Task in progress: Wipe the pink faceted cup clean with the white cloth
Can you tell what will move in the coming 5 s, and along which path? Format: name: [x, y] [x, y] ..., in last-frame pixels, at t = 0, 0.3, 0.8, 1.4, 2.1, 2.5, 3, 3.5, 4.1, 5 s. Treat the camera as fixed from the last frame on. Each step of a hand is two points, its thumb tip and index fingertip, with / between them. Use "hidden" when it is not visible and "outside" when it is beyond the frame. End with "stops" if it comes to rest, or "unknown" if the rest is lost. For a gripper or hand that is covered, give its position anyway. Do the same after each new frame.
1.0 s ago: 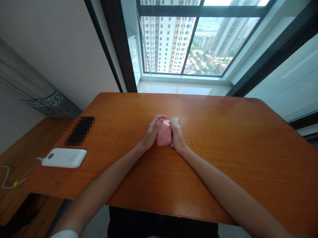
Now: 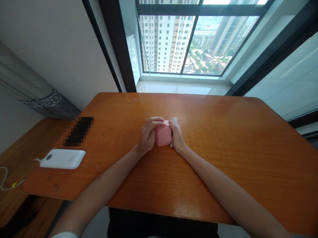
left hand: [155, 127]/[164, 126] [167, 138]/[171, 127] [167, 131]/[171, 125] [161, 121]/[165, 121] [166, 130]/[168, 124] [160, 120]/[164, 121] [167, 135]/[170, 124] [161, 120]/[165, 121] [166, 130]/[168, 123] [166, 136]/[171, 126]

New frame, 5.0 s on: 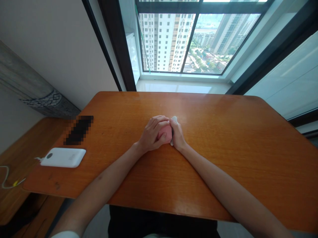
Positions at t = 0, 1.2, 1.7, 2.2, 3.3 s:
white cloth: [174, 121] [176, 121] [177, 125] [177, 124] [176, 130]
left hand: [166, 135]/[171, 125] [168, 147]/[169, 119] [165, 141]/[169, 120] [168, 144]/[170, 119] [169, 139]/[164, 117]
right hand: [170, 118]/[167, 127] [171, 117]/[173, 124] [175, 114]/[170, 122] [178, 112]/[170, 124] [175, 114]/[171, 124]

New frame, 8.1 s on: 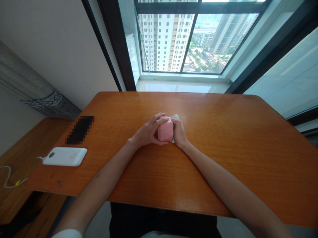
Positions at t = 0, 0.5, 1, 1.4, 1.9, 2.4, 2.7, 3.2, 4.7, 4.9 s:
left hand: [168, 145]/[169, 119] [169, 142]/[168, 118] [168, 139]/[165, 114] [169, 144]/[169, 119] [169, 132]/[166, 116] [168, 148]/[167, 116] [167, 144]/[169, 119] [171, 138]/[165, 115] [169, 140]/[164, 113] [168, 146]/[168, 118]

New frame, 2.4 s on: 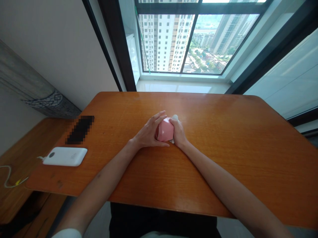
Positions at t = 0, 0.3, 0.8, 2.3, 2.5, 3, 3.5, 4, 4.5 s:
left hand: [168, 148]/[167, 116] [167, 145]/[169, 120] [171, 138]/[166, 116] [170, 141]/[164, 113] [169, 146]/[169, 118] [171, 137]/[166, 116] [169, 146]/[168, 117] [170, 136]/[166, 117] [170, 143]/[166, 115]

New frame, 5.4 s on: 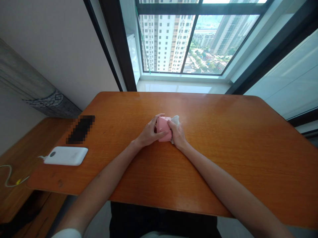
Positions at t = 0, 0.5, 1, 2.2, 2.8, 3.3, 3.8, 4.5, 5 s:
left hand: [168, 133]/[164, 116] [168, 144]/[167, 116] [169, 130]/[164, 117] [168, 134]/[164, 116] [168, 143]/[166, 117] [169, 136]/[164, 115] [169, 143]/[166, 116] stops
right hand: [168, 120]/[167, 127] [169, 119]/[170, 127] [169, 117]/[168, 125] [168, 120]/[167, 127] [171, 118]/[169, 127] [169, 120]/[168, 126] [171, 119]/[170, 127] [170, 117]/[169, 126] [174, 116]/[172, 126]

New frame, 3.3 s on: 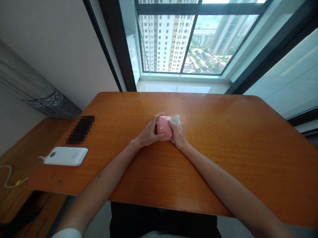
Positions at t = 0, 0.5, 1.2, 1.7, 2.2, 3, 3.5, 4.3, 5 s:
left hand: [169, 136]/[163, 115] [169, 143]/[166, 116] [169, 143]/[166, 114] [171, 142]/[167, 116] [170, 137]/[164, 112] [168, 137]/[165, 116] [168, 143]/[166, 115] [168, 133]/[164, 117] [168, 144]/[168, 118]
right hand: [168, 120]/[167, 126] [170, 118]/[170, 127] [170, 117]/[169, 126] [174, 116]/[171, 126] [171, 117]/[169, 124] stops

